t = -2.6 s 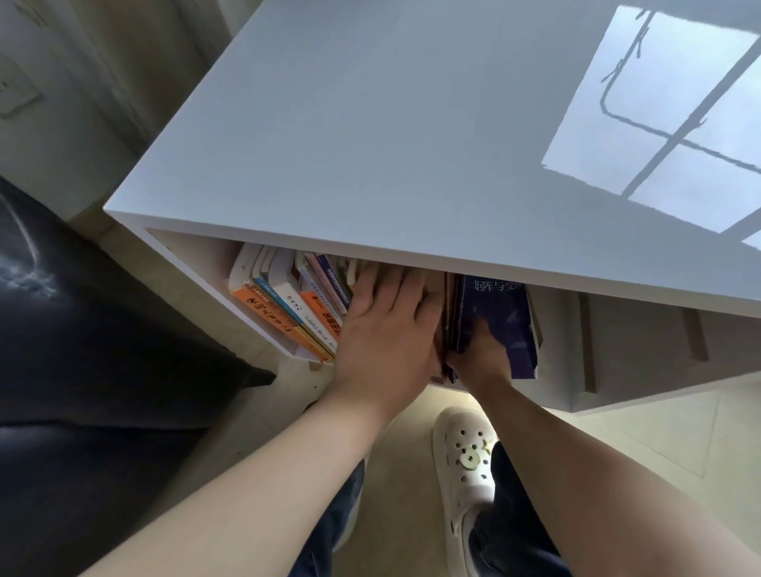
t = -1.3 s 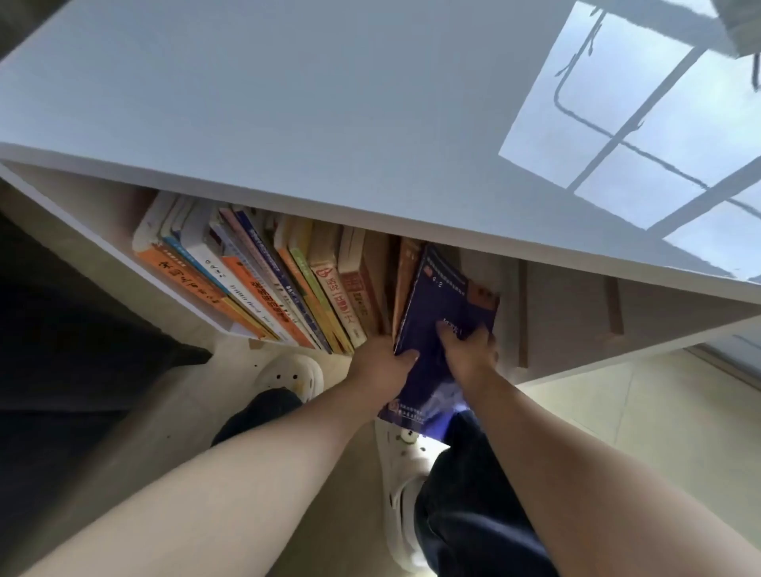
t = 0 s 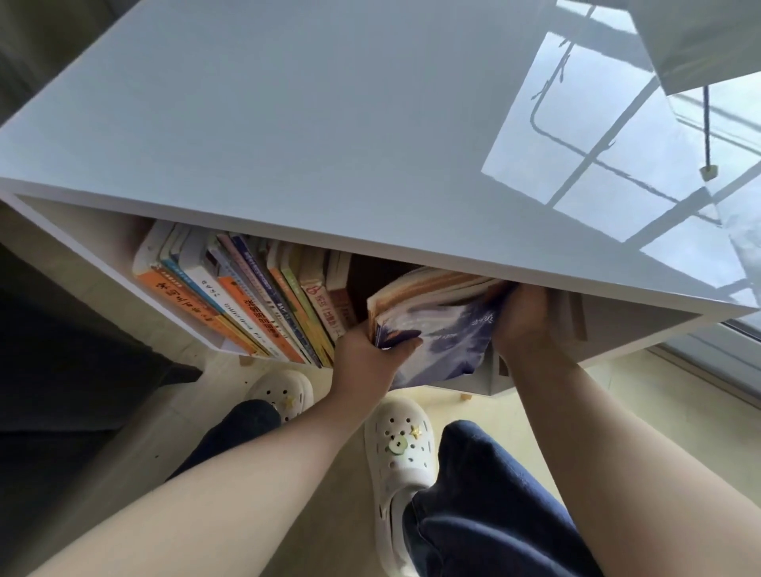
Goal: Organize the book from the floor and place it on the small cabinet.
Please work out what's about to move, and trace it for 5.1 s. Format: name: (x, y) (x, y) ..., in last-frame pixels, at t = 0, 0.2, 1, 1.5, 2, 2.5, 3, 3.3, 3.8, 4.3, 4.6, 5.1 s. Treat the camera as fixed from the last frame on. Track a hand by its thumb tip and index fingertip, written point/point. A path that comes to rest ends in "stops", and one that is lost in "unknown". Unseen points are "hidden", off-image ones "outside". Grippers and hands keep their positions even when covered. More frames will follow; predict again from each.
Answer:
purple paperback book: (440, 341) (457, 334) (422, 324) (426, 321) (429, 316) (429, 311) (426, 306) (434, 309) (434, 329) stops
thin tan books: (428, 289) (439, 306) (371, 302) (371, 305) (373, 305) (374, 301) hidden hidden hidden hidden hidden hidden
left hand: (420, 338)/(408, 330) (437, 342)/(419, 325) (410, 331)/(400, 333) (410, 337)/(407, 334) (416, 335)/(414, 331) (413, 326)/(409, 322) (397, 343)/(396, 355) (380, 341)/(381, 353) (213, 2)/(261, 76) (305, 268)/(326, 313) (369, 363)/(370, 359) (408, 370)/(377, 324)
right hand: (504, 256)/(490, 262) (511, 277)/(513, 273) (492, 291)/(465, 306) (447, 309)/(440, 315) (451, 316)/(450, 322) (446, 317)/(444, 320) (435, 313)/(433, 319) (424, 329)/(420, 335) (368, 116)/(368, 146) (342, 285)/(319, 289) (444, 387)/(435, 392) (429, 370)/(425, 371)

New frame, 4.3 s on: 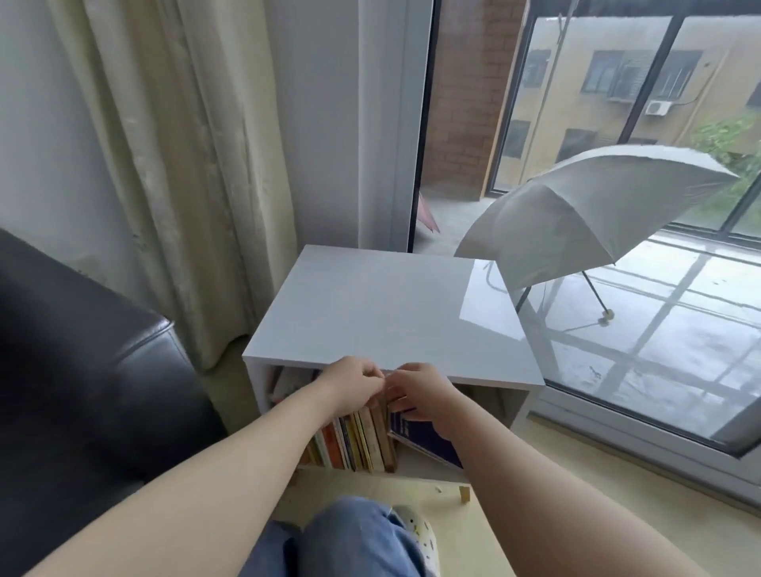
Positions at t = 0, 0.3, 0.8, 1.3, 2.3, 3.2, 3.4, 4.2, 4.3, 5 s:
purple paperback book: (426, 437) (426, 437) (426, 437) (439, 424) (408, 389) (397, 323) (397, 323) (408, 358) (405, 367) (398, 434)
left hand: (383, 377)/(389, 389) (395, 434)/(395, 437) (416, 454)/(393, 429) (417, 409)/(418, 412) (372, 292)/(369, 283) (352, 302)/(364, 310) (343, 313)/(349, 315) (374, 409)/(377, 381) (380, 433)/(385, 405) (347, 408)/(357, 415)
right hand: (390, 383)/(382, 386) (434, 446)/(429, 449) (428, 449)/(425, 451) (438, 442)/(434, 443) (439, 378)/(435, 377) (447, 351)/(435, 350) (446, 348)/(432, 351) (418, 386)/(425, 351) (436, 402)/(435, 367) (459, 456)/(479, 440)

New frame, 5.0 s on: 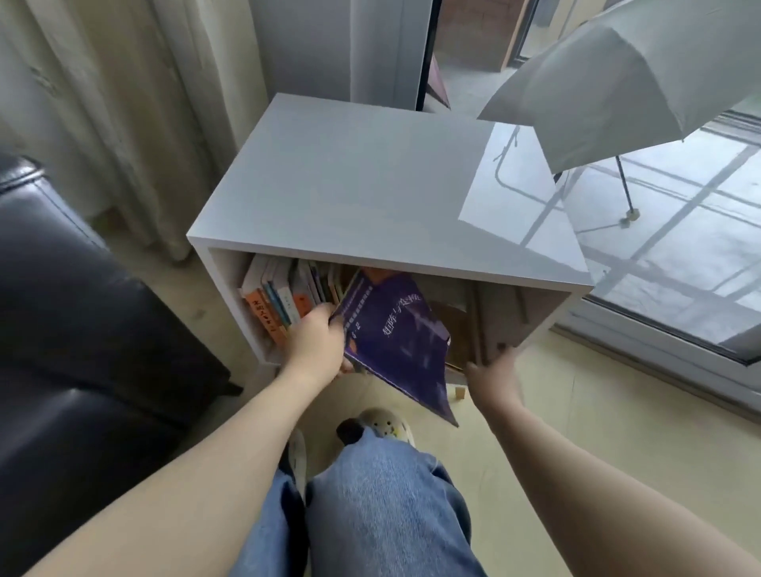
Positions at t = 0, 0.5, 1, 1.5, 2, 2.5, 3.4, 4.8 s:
purple paperback book: (398, 339) (429, 323) (431, 327) (437, 334) stops
left hand: (335, 307)/(347, 315) (402, 318)/(411, 317) (410, 332)/(408, 322) (374, 289)/(386, 290) (373, 139)/(387, 137) outside unknown
right hand: (468, 363)/(491, 346) (473, 375)/(492, 356) (464, 373)/(469, 363) (457, 308)/(444, 300) (429, 170)/(418, 156) outside unknown

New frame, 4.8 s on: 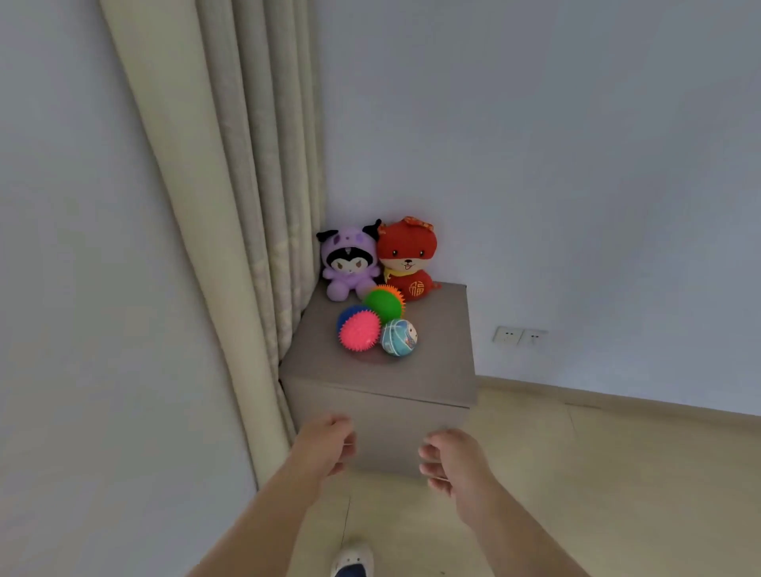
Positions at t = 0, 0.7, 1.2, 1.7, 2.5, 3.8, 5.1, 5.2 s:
left hand: (349, 418)/(354, 421) (361, 332)/(349, 343) (368, 362)/(358, 367) (386, 358)/(379, 357) unknown
right hand: (426, 440)/(425, 441) (428, 299)/(427, 301) (416, 321)/(411, 319) (402, 309)/(402, 301) outside unknown

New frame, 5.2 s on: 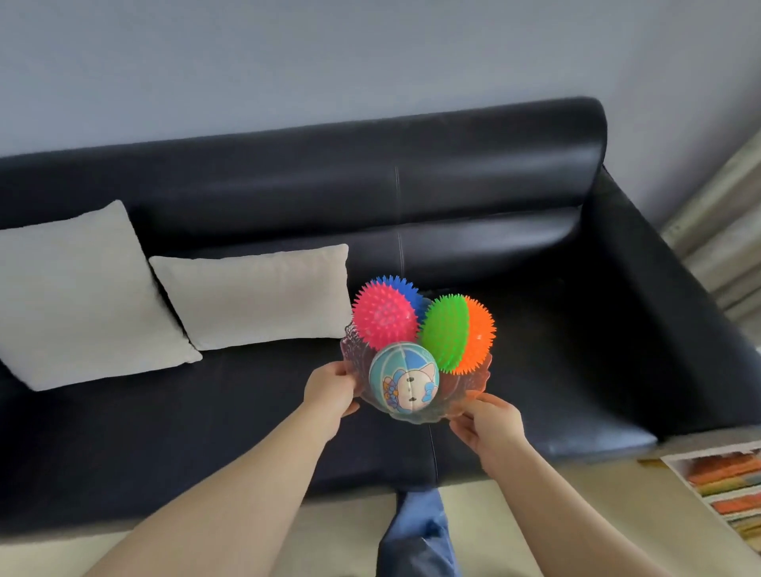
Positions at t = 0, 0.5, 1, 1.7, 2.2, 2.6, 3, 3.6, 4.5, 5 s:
clear bowl with three toy balls: (416, 351) (415, 308) (402, 316) stops
left hand: (357, 373)/(363, 365) (382, 327)/(386, 321) (374, 339)/(379, 338) (410, 299)/(419, 301) unknown
right hand: (454, 411)/(453, 398) (447, 333)/(447, 325) (439, 332)/(434, 337) (460, 344)/(456, 343) unknown

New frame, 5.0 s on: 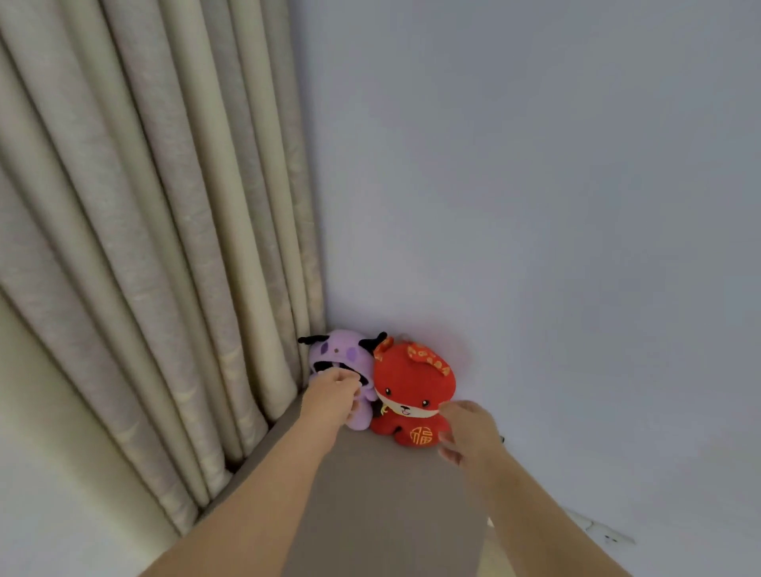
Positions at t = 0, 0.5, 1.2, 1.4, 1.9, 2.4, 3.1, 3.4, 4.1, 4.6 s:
purple plush toy: (342, 366) (336, 370) (312, 553) outside hidden hidden hidden hidden hidden hidden
red plush toy: (413, 390) (408, 388) (401, 450) (334, 564) hidden hidden hidden hidden hidden hidden
left hand: (349, 381)/(360, 383) (379, 345)/(377, 341) (278, 433)/(280, 447) outside unknown
right hand: (441, 411)/(439, 409) (418, 361)/(428, 345) (357, 367)/(362, 393) (248, 486)/(261, 527) unknown

